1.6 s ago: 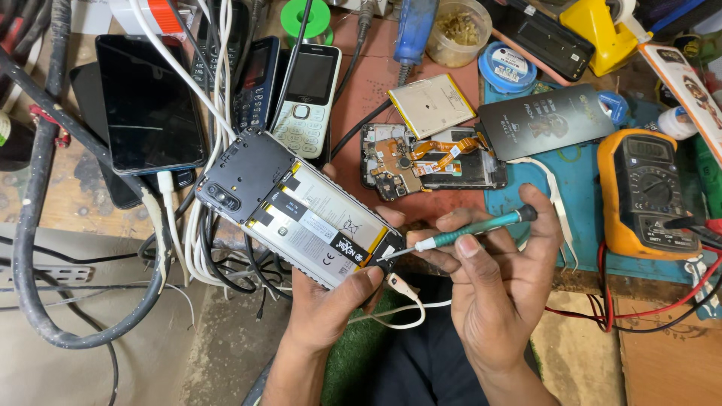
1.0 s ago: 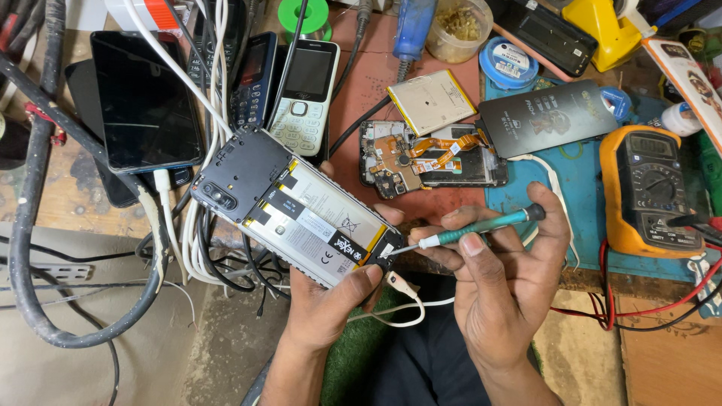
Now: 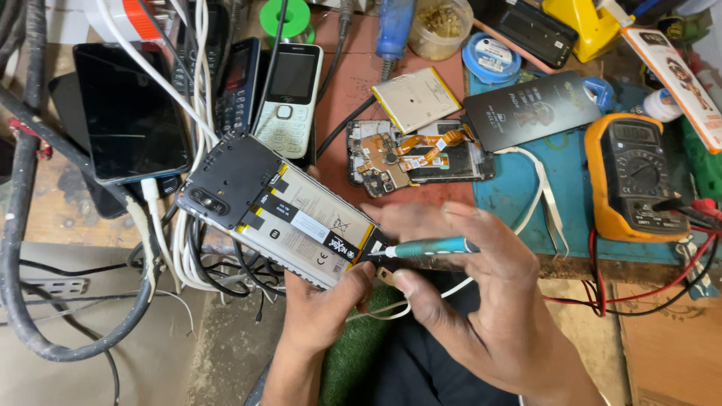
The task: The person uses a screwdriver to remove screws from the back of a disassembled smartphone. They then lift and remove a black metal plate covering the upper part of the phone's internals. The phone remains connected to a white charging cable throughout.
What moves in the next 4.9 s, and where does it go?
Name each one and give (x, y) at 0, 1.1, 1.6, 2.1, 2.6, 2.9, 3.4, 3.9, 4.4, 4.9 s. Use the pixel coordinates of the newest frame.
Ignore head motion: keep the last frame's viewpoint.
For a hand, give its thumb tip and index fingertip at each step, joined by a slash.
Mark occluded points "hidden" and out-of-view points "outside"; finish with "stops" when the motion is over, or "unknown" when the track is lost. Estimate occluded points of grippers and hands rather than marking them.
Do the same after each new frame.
opened smartphone with exposed battery: (282, 217) (316, 147) (317, 148) (319, 154) (307, 150) (311, 157) (316, 160) (320, 177) stops
teal precision screwdriver: (423, 248) (413, 154) (414, 159) (572, 61) (571, 16) (569, 25) (512, 82) (413, 196) stops
white charging cable: (406, 304) (401, 215) (403, 213) (405, 223) (392, 217) (390, 220) (385, 217) (387, 229) stops
left hand: (359, 270)/(338, 196) (375, 185)/(354, 136) (373, 189)/(368, 154) (372, 200)/(364, 164) (360, 194)/(358, 164) (359, 198)/(360, 168) (344, 191)/(353, 158) (348, 213)/(357, 181) (349, 213)/(356, 175) (350, 201)/(343, 161)
right hand: (403, 274)/(452, 201) (395, 172)/(428, 122) (393, 176)/(422, 128) (543, 73)/(597, 57) (569, 25)/outside (555, 40)/(596, 9) (507, 92)/(553, 67) (416, 201)/(442, 175) (412, 205)/(437, 180) (413, 207)/(438, 182)

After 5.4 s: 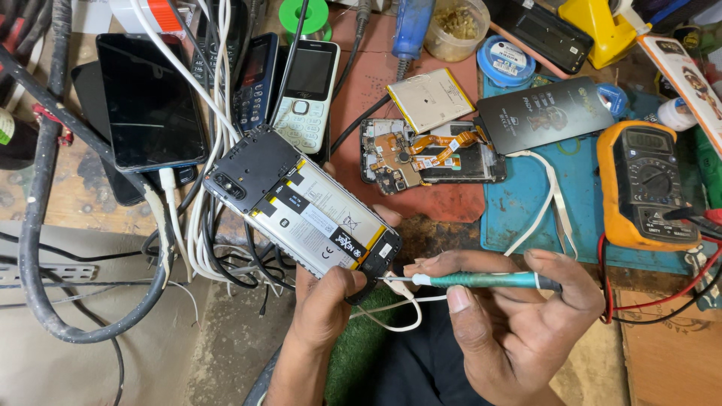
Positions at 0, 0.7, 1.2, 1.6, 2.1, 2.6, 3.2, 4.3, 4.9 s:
opened smartphone with exposed battery: (302, 212) (294, 211) (291, 213) (284, 208) (279, 204) (301, 226) (321, 228) (326, 212) (321, 213)
teal precision screwdriver: (472, 280) (433, 272) (422, 274) (417, 269) (410, 285) (539, 295) (443, 302) outside outside
white charging cable: (416, 304) (415, 302) (403, 310) (400, 309) (392, 325) (396, 360) (400, 381) (395, 345) (387, 350)
left hand: (354, 278)/(367, 219) (350, 270)/(373, 230) (310, 245)/(356, 214) (309, 244)/(356, 210) (303, 245)/(357, 217) (309, 282)/(357, 231) (350, 341)/(371, 273) (341, 290)/(376, 202) (280, 246)/(362, 189)
right hand: (457, 291)/(533, 261) (416, 287)/(455, 224) (393, 294)/(432, 237) (388, 291)/(425, 229) (383, 301)/(400, 264) (498, 302)/(533, 217) (400, 326)/(396, 315) outside (658, 14)/outside

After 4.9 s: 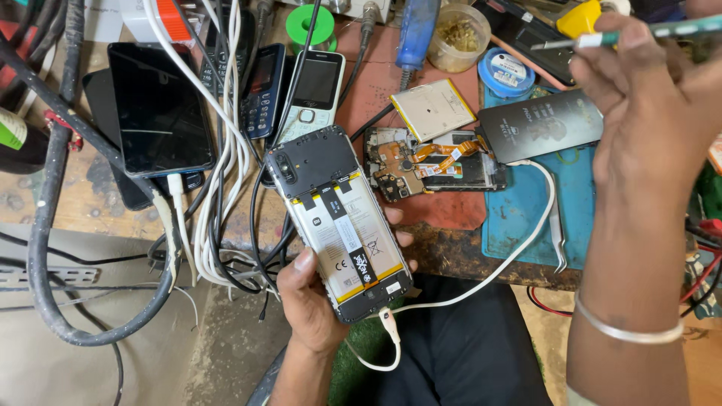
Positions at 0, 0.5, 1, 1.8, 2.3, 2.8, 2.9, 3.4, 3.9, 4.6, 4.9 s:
opened smartphone with exposed battery: (337, 222) (342, 233) (340, 228) (345, 235) (340, 236) (336, 237) (341, 237) (345, 236) (337, 239) stops
teal precision screwdriver: (643, 33) (452, 277) (443, 271) (415, 316) (425, 308) (415, 311) (422, 309) (431, 336) (654, 41) (618, 54) (620, 55)
left hand: (304, 251)/(372, 200) (308, 256)/(369, 204) (311, 253)/(369, 204) (323, 262)/(374, 213) (314, 263)/(373, 217) (312, 265)/(366, 214) (318, 264)/(368, 214) (323, 265)/(366, 212) (315, 268)/(361, 214) stops
right hand: (629, 49)/(678, 23) (444, 291)/(511, 233) (439, 285)/(499, 228) (397, 324)/(443, 291) (394, 314)/(430, 270) (400, 332)/(418, 294) (401, 320)/(417, 289) (419, 325)/(476, 276) (638, 52)/(705, 33) (605, 62)/(654, 40) (605, 64)/(659, 41)

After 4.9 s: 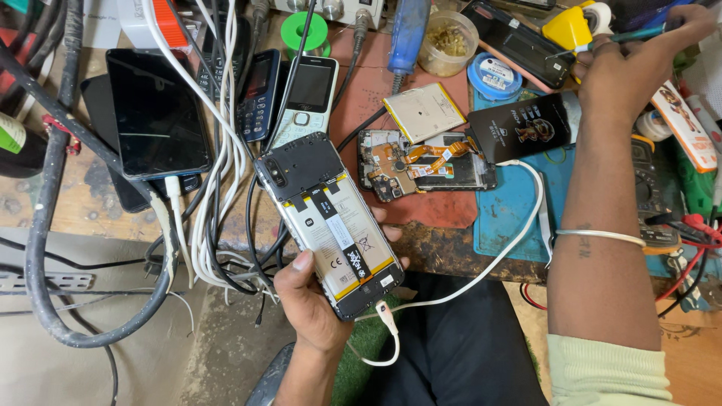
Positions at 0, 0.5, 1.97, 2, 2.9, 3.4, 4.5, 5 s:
teal precision screwdriver: (627, 36) (642, 15) (413, 302) (412, 305) (363, 321) (360, 314) (594, 24) (593, 28)
white charging cable: (396, 336) (396, 334) (386, 336) (386, 336) (375, 360) (373, 354) (390, 324) (391, 318)
left hand: (304, 255)/(355, 199) (302, 251)/(353, 211) (297, 256)/(357, 215) (297, 257)/(357, 215) (302, 262)/(355, 225) (301, 255)/(349, 220) (305, 248)/(352, 196) (306, 244)/(354, 194)
right hand: (610, 47)/(669, 18) (646, 22)/(653, 12) (405, 317)/(468, 287) (404, 318)/(466, 290) (360, 347)/(381, 314) (349, 332)/(376, 303) (579, 43)/(666, 17) (577, 37)/outside

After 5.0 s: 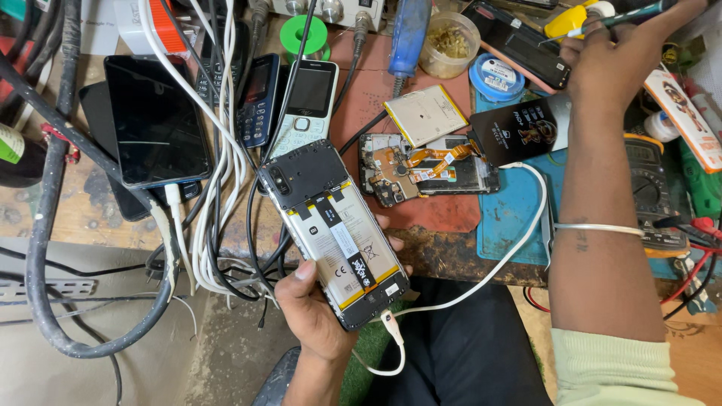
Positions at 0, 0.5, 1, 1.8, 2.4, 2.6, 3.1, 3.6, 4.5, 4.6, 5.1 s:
opened smartphone with exposed battery: (333, 233) (334, 231) (338, 232) (335, 230) (331, 235) (330, 223) (338, 222) (343, 216) (352, 223) (354, 224) (344, 217)
teal precision screwdriver: (615, 20) (526, 241) (496, 266) (481, 289) (476, 262) (484, 254) (474, 243) (471, 238) (537, 203) (691, 113) (653, 24)
white charging cable: (402, 346) (406, 339) (412, 339) (412, 332) (418, 329) (423, 318) (424, 306) (427, 299) (439, 309) (444, 311) (436, 306)
left hand: (306, 265)/(359, 206) (307, 262)/(353, 200) (312, 261)/(355, 201) (319, 260)/(357, 203) (333, 260)/(353, 208) (334, 251)/(351, 202) (341, 245)/(354, 197) (345, 237)/(354, 192) (350, 246)/(360, 205) (352, 246)/(361, 199) (336, 244)/(352, 206)
right hand: (598, 31)/outside (519, 244)/(622, 216) (488, 273)/(564, 248) (456, 292)/(547, 285) (445, 285)/(525, 234) (449, 258)/(551, 229) (443, 267)/(516, 214) (439, 254)/(507, 207) (509, 224)/(604, 181) (634, 134)/outside (636, 31)/(720, 2)

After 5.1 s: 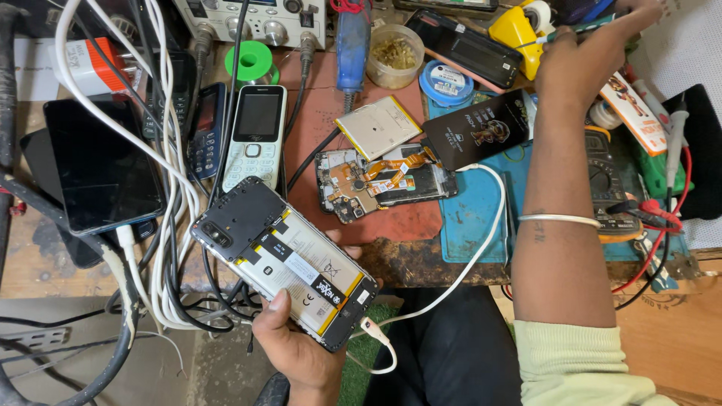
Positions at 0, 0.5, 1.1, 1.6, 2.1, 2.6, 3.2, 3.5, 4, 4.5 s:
teal precision screwdriver: (580, 28) (575, 32) (452, 209) (424, 245) (418, 240) (419, 236) (423, 234) (423, 234) (411, 291) (434, 259)
white charging cable: (390, 347) (395, 342) (389, 344) (383, 347) (380, 345) (381, 340) (380, 339) (380, 337) (376, 343) (368, 347)
left hand: (277, 295)/(296, 248) (288, 286)/(304, 227) (288, 292)/(313, 229) (283, 295)/(310, 233) (281, 294)/(315, 233) (283, 286)/(313, 226) (284, 278)/(310, 222) (284, 279)/(312, 223) (269, 283)/(305, 222) (260, 286)/(303, 226)
right hand: (567, 35)/(636, 4) (561, 35)/(619, 8) (457, 209)/(520, 162) (420, 243)/(471, 204) (412, 236)/(461, 196) (414, 229)/(465, 191) (416, 230)/(475, 190) (416, 230)/(476, 191) (370, 288)/(449, 246) (398, 276)/(450, 211)

